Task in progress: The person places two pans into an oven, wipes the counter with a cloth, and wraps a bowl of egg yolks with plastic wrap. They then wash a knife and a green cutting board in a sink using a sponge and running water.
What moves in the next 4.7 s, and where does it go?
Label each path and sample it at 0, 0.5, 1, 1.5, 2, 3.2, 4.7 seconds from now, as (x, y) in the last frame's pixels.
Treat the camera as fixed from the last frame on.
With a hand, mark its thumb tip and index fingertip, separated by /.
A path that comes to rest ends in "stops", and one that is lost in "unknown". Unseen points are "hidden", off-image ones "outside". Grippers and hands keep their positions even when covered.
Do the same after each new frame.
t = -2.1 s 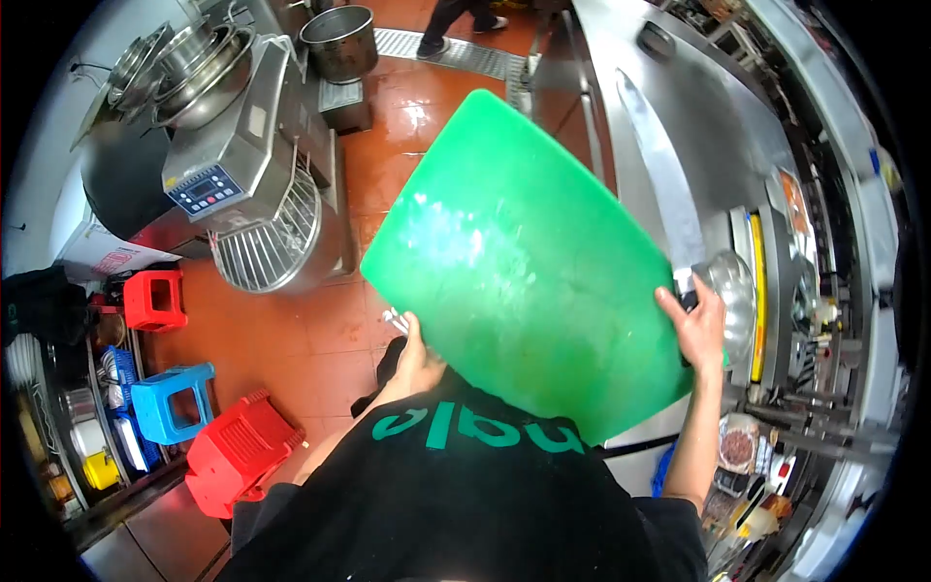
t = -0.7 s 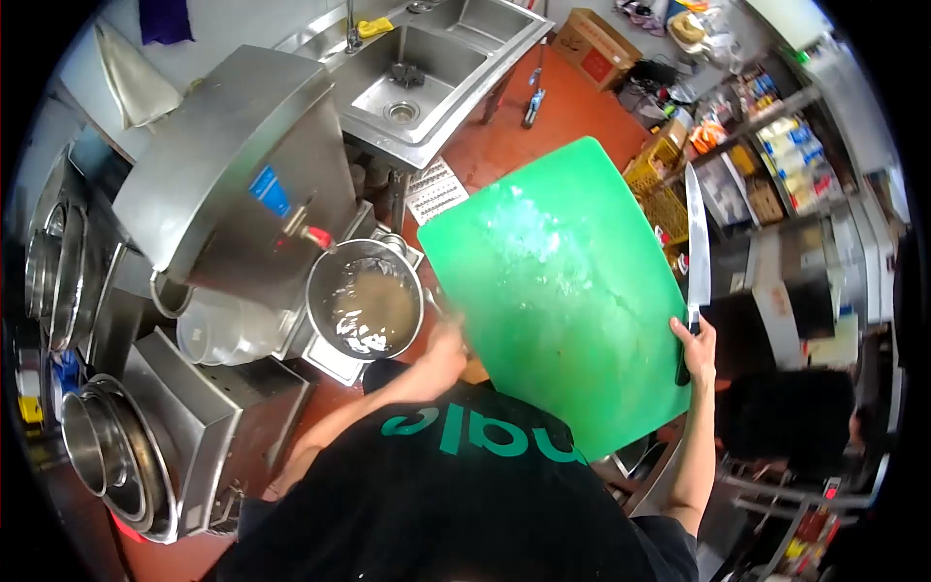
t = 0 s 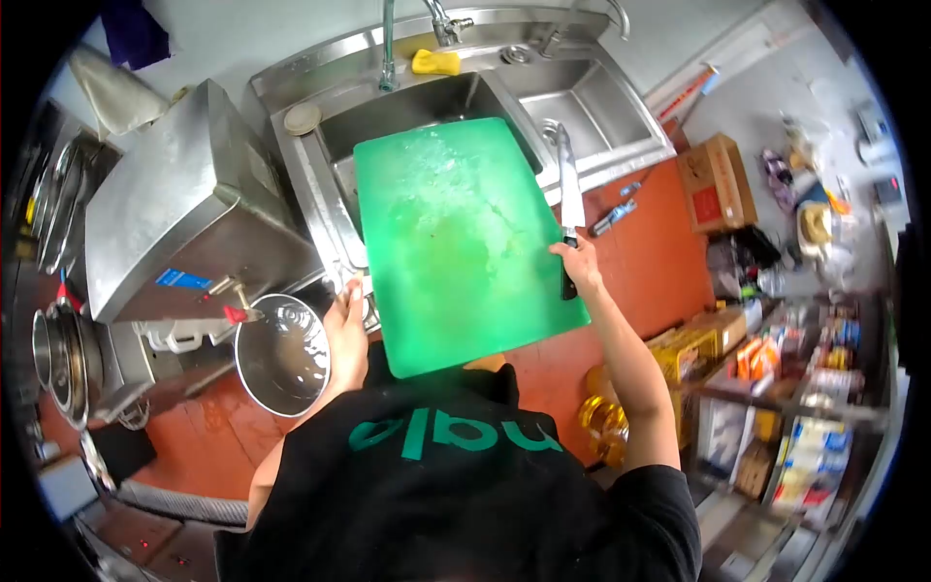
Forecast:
green cutting board: (463, 244) (451, 197) stops
black-handled chef's knife: (570, 208) (546, 166) (405, 147) stops
small metal tongs: (343, 284) (405, 310) (456, 227) (444, 163) (453, 201) (444, 203) (443, 171)
yellow scouring sponge: (435, 63) (435, 63) (435, 63) (435, 63) (441, 131) (450, 148) (507, 97)
left hand: (357, 289)/(363, 281) (429, 309)/(420, 305) (425, 215)/(466, 208) (448, 160)/(456, 160) (459, 207)/(430, 208) (454, 209)/(410, 212) (458, 165)/(422, 192)
right hand: (551, 246)/(552, 244) (570, 203)/(569, 188) (447, 116)/(459, 119) (399, 76)/(392, 71) (448, 134)/(436, 129) (458, 182)/(449, 188) (437, 142)/(431, 149)

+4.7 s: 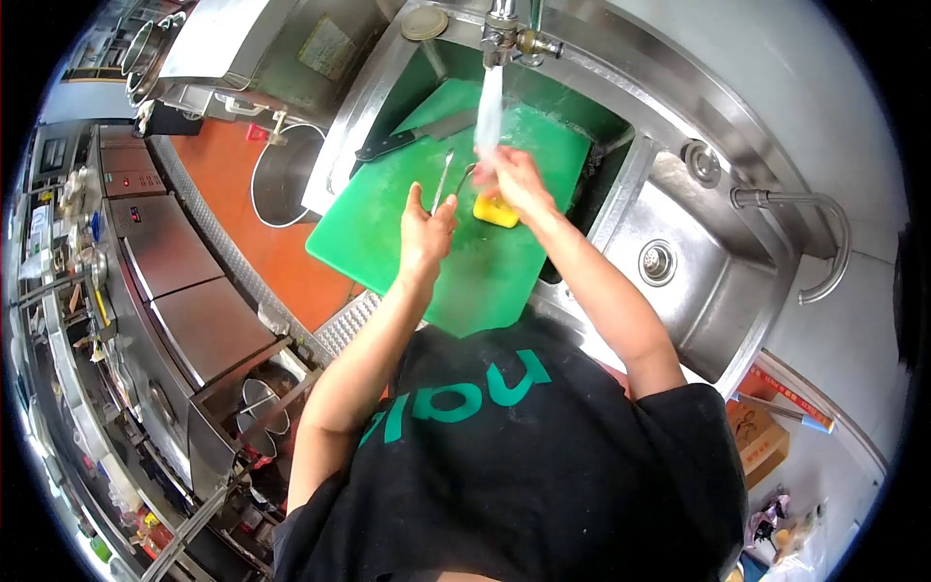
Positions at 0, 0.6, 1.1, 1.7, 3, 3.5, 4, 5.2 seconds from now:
black-handled chef's knife: (419, 134) (419, 134) (424, 132) (441, 206) (454, 157) (446, 180) (468, 181) (419, 233)
small metal tongs: (447, 189) (469, 200) (316, 295) (418, 256) (459, 260) (463, 238) (478, 255) (357, 283)
yellow scouring sponge: (496, 211) (496, 211) (496, 211) (496, 211) (411, 199) (457, 149) (477, 170) (461, 150)
left hand: (455, 199)/(416, 186) (467, 209)/(432, 175) (334, 303)/(337, 295) (408, 273)/(408, 253) (438, 266)/(438, 243) (441, 243)/(445, 224) (445, 256)/(457, 223) (385, 294)/(393, 283)
right hand: (478, 157)/(479, 156) (481, 159)/(468, 177) (393, 154)/(387, 145) (435, 261)/(421, 242) (433, 202)/(431, 201) (467, 167)/(462, 161) (488, 184)/(468, 174) (477, 167)/(467, 158)

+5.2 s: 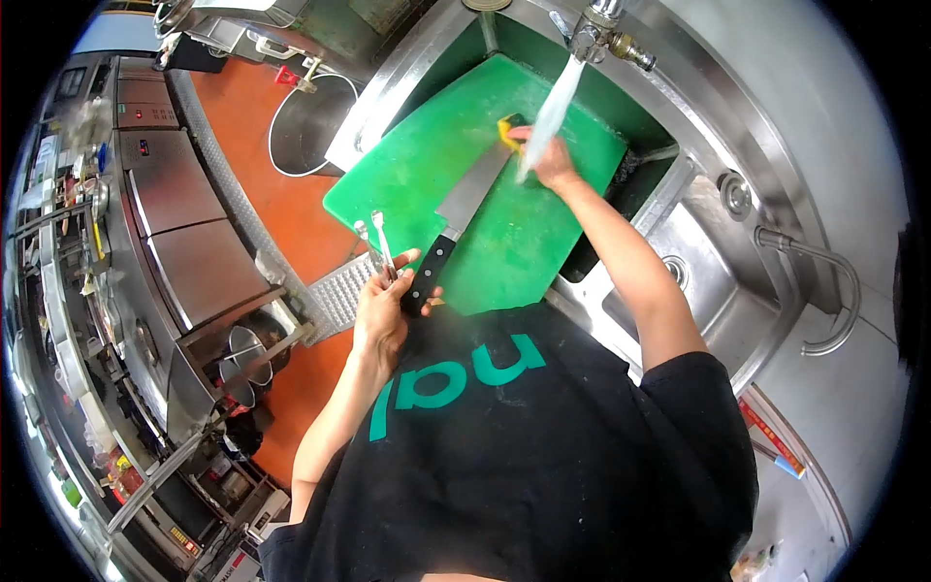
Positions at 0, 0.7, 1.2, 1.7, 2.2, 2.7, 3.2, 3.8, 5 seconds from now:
black-handled chef's knife: (460, 211) (299, 235) (289, 358) (334, 404) (369, 435) (374, 427) (386, 422) (376, 409) (384, 417)
small metal tongs: (378, 250) (291, 342) (296, 381) (340, 424) (374, 453) (387, 449) (393, 441) stops
yellow scouring sponge: (512, 132) (457, 243) (373, 232) (382, 182) (506, 92) (537, 95) (500, 102) (486, 103) (534, 175)
left hand: (406, 267)/(415, 256) (339, 329)/(338, 299) (318, 382)/(313, 369) (394, 470)/(388, 464) (396, 460)/(394, 453) (406, 454)/(402, 448) (413, 448)/(409, 442) (408, 440)/(404, 432) (408, 437)/(403, 431)
right hand: (517, 151)/(509, 140) (498, 250)/(482, 238) (416, 223)/(402, 220) (422, 175)/(412, 166) (543, 109)/(540, 100) (541, 95)/(537, 85) (522, 117)/(511, 104) (513, 114)/(507, 107) (555, 184)/(553, 172)

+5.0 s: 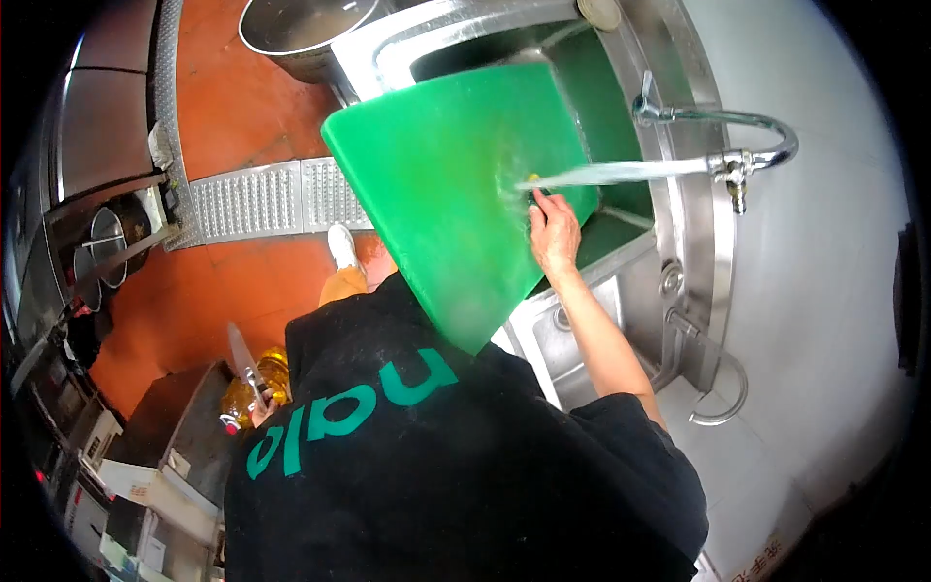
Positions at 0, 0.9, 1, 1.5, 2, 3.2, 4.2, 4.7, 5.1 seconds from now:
black-handled chef's knife: (247, 367) (206, 291) (198, 289) (152, 251) (170, 253) (193, 284) (209, 308) (206, 314) (200, 299)
small metal tongs: (256, 390) (206, 311) (202, 311) (155, 291) (170, 283) (207, 323) (224, 344) (222, 350) (217, 341)
yellow scouring sponge: (537, 186) (514, 262) (534, 267) (419, 221) (479, 236) (574, 138) (551, 111) (549, 83) (531, 52)
left hand: (271, 396)/(266, 386) (218, 329)/(218, 319) (214, 326)/(214, 317) (182, 301)/(181, 285) (196, 295)/(194, 278) (220, 326)/(217, 319) (236, 357)/(234, 349) (235, 366)/(225, 357) (225, 357)/(218, 348)
right hand: (545, 202)/(546, 189) (506, 278)/(511, 262) (520, 280)/(525, 267) (424, 243)/(417, 223) (493, 264)/(485, 245) (566, 146)/(564, 144) (555, 118)/(556, 114) (547, 90)/(545, 90) (526, 70)/(521, 60)

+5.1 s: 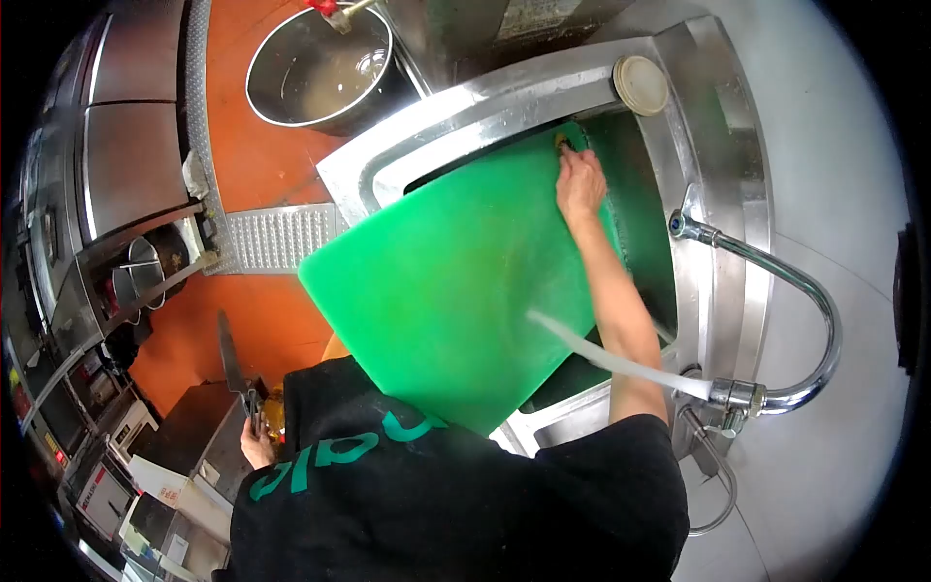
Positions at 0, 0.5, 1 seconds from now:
yellow scouring sponge: (563, 144) (510, 176) (581, 138)
right hand: (556, 168)/(552, 155) (532, 188)/(527, 172) (583, 156)/(575, 141)

